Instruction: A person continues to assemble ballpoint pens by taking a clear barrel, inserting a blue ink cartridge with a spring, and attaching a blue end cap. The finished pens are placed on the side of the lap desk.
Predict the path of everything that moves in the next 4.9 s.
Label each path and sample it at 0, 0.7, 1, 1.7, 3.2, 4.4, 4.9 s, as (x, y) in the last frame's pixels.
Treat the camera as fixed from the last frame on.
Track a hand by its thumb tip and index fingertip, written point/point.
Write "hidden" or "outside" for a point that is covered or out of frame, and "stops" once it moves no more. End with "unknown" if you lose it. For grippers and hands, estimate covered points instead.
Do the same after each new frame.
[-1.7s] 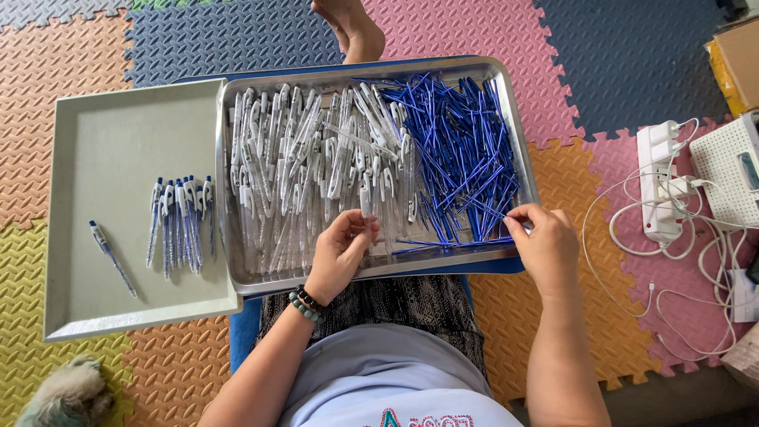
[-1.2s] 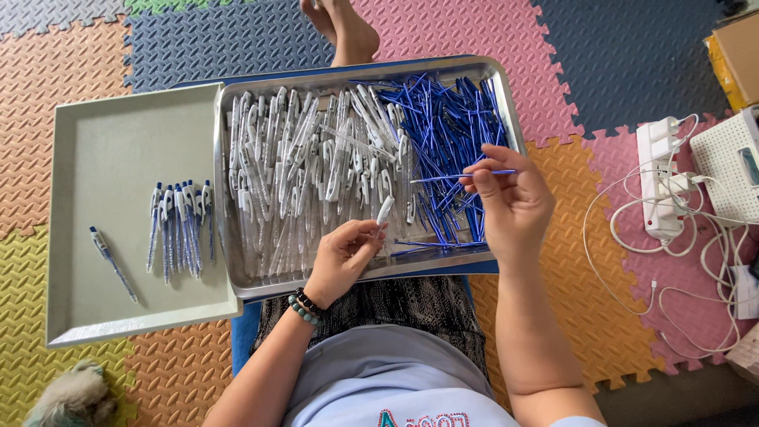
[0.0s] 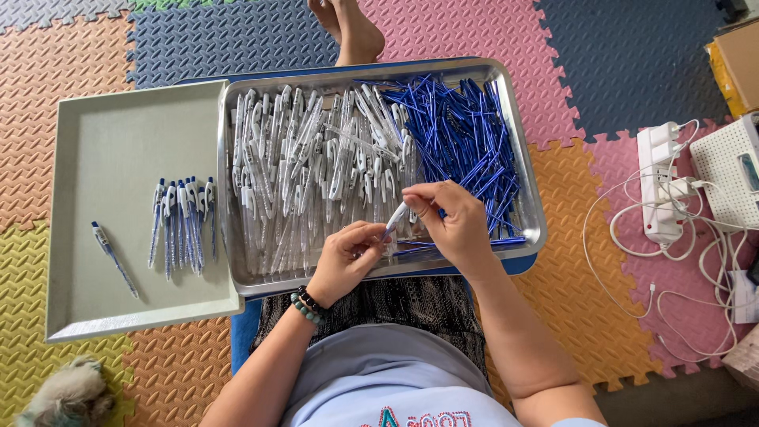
clear pen barrel with white clip: (390, 227) (376, 214) (378, 216) (382, 226) (385, 224) stops
blue pen end cap: hidden hidden hidden (451, 213) (415, 191) (407, 200) (409, 202)
left hand: (381, 244)/(390, 229) (370, 239)/(377, 217) (371, 241)/(378, 219) (374, 239)/(383, 224) stops
right hand: (407, 197)/(405, 191) (485, 213)/(486, 211) (471, 232)/(482, 229) (449, 219)/(446, 210) (416, 191)/(415, 173) (413, 200)/(404, 193) (409, 201)/(403, 195)

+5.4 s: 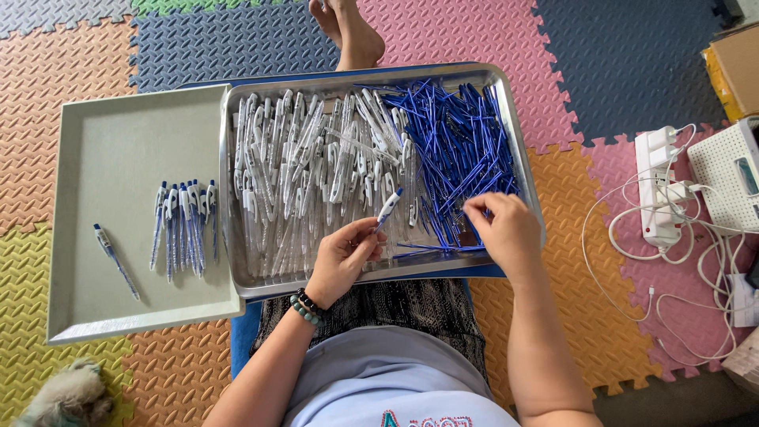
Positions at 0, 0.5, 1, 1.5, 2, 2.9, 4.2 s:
clear pen barrel with white clip: (381, 218) (271, 218) (168, 217) hidden hidden hidden hidden
clear pen barrel with white clip: hidden (380, 215) (380, 215) (380, 215) (384, 216) (396, 231) (390, 225)
left hand: (373, 239)/(379, 222) (303, 213)/(304, 195) (181, 230)/(166, 220) (383, 225)/(373, 204) (381, 230)/(382, 213) (393, 243)/(396, 231) (389, 239)/(386, 222)
right hand: (468, 207)/(467, 205) (464, 224)/(471, 218) (463, 226)/(468, 221) (460, 230)/(463, 219) (462, 227)/(463, 222) (419, 210)/(426, 201) (489, 210)/(490, 209)

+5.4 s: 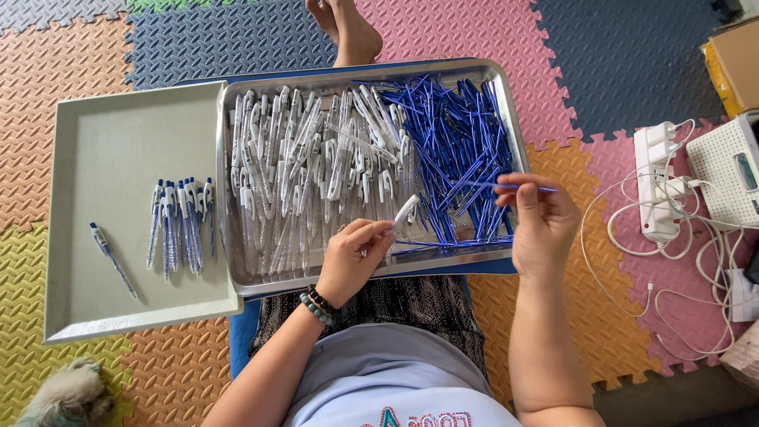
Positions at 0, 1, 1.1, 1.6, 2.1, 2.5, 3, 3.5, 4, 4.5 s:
blue ink cartridge: (508, 186) (424, 203) (411, 216) (392, 223) hidden hidden hidden hidden hidden hidden
blue pen end cap: hidden hidden hidden hidden (476, 221) (448, 198) (432, 184) (431, 189) (429, 190) (421, 195)
right hand: (525, 182)/(513, 179) (433, 188)/(455, 165) (431, 190)/(445, 175) (487, 195)/(489, 194) (466, 222)/(471, 220) (450, 197)/(451, 184) (433, 187)/(441, 163) (431, 187)/(441, 176) (426, 190)/(439, 181) (426, 190)/(425, 184)

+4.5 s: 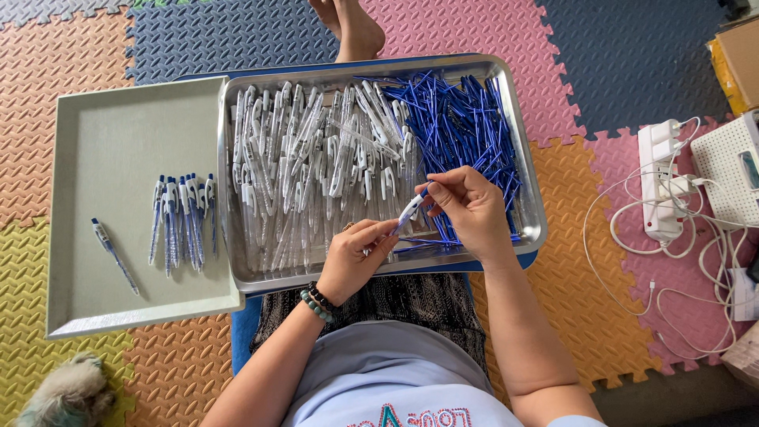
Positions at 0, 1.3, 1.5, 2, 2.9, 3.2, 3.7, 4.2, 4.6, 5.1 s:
clear pen barrel with white clip: (402, 219) (401, 221) (398, 213) (388, 203) (178, 209) (180, 225) hidden hidden hidden hidden
blue pen end cap: (425, 192) (424, 197) (420, 188) (402, 174) (175, 169) hidden hidden hidden hidden hidden
clear pen barrel with white clip: hidden hidden hidden hidden (373, 215) (373, 215) (371, 199) (380, 207) (391, 218) (393, 221)
left hand: (396, 239)/(398, 225) (394, 236)/(398, 223) (389, 232)/(394, 219) (384, 228)/(385, 213) (186, 224)/(175, 211) (260, 204)/(259, 193) (405, 225)/(382, 215) (388, 223)/(386, 210) (389, 231)/(390, 214) (391, 232)/(394, 216)
right hand: (429, 187)/(428, 181) (424, 193)/(426, 193) (443, 187)/(448, 182) (452, 231)/(453, 224) (453, 223)/(456, 220) (454, 220)/(457, 217) (454, 219)/(458, 217) (476, 204)/(480, 203) (433, 191)/(442, 180) (415, 199)/(422, 190)

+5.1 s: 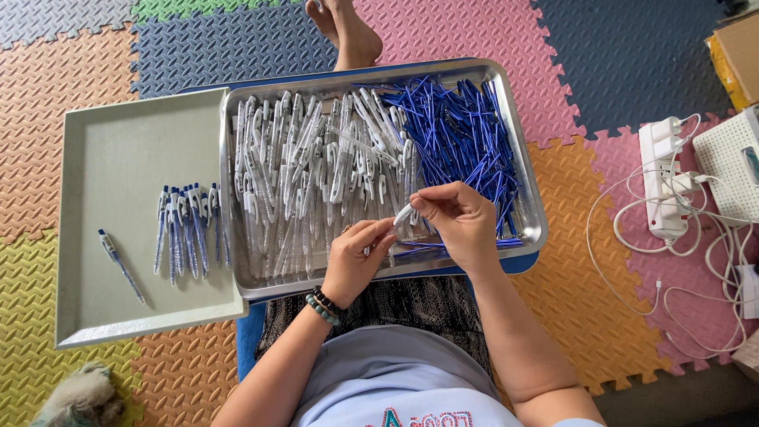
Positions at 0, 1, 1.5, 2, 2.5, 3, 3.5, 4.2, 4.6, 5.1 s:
blue ink cartridge: hidden (437, 245) (436, 245) (433, 247) (472, 189) (454, 195) (397, 231) (396, 232) hidden hidden
right hand: (414, 202)/(421, 192) (469, 202)/(469, 202) (449, 246)/(453, 243) (461, 236)/(458, 238) (512, 169)/(511, 177) (474, 170)/(477, 175) (419, 196)/(425, 194) (424, 198)/(417, 201) (456, 225)/(457, 223) (447, 229)/(455, 225)

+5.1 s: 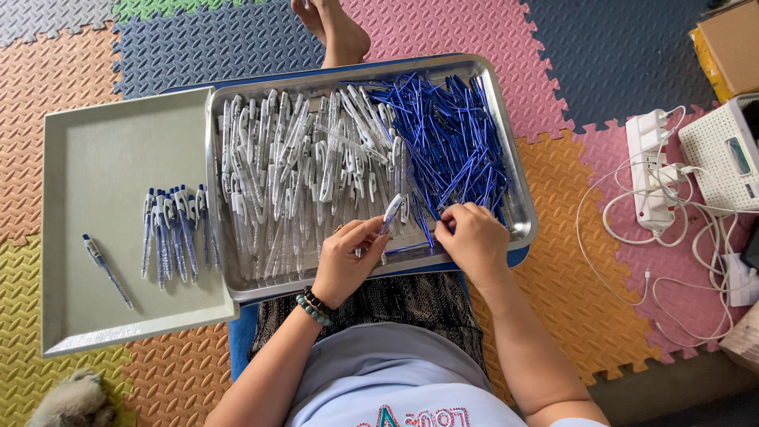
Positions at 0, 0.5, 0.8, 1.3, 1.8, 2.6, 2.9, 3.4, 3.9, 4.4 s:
blue pen end cap: (448, 223) (452, 223) (451, 207) (433, 203) (438, 204) (431, 199) (424, 198) (423, 196) (415, 191) (410, 197)
left hand: (382, 237)/(384, 219) (383, 238)/(384, 220) (383, 238)/(386, 220) (386, 241)/(392, 225) (387, 241)/(395, 227) (389, 244)/(396, 229) (390, 245)/(396, 229) (391, 245)/(394, 227) stops
right hand: (438, 225)/(446, 222) (446, 225)/(452, 223) (461, 219)/(461, 215) (452, 200)/(447, 198) (457, 197)/(450, 194) (433, 200)/(429, 183) (428, 198)/(418, 186) (422, 194)/(418, 186) (413, 192)/(412, 181) (417, 192)/(410, 189)

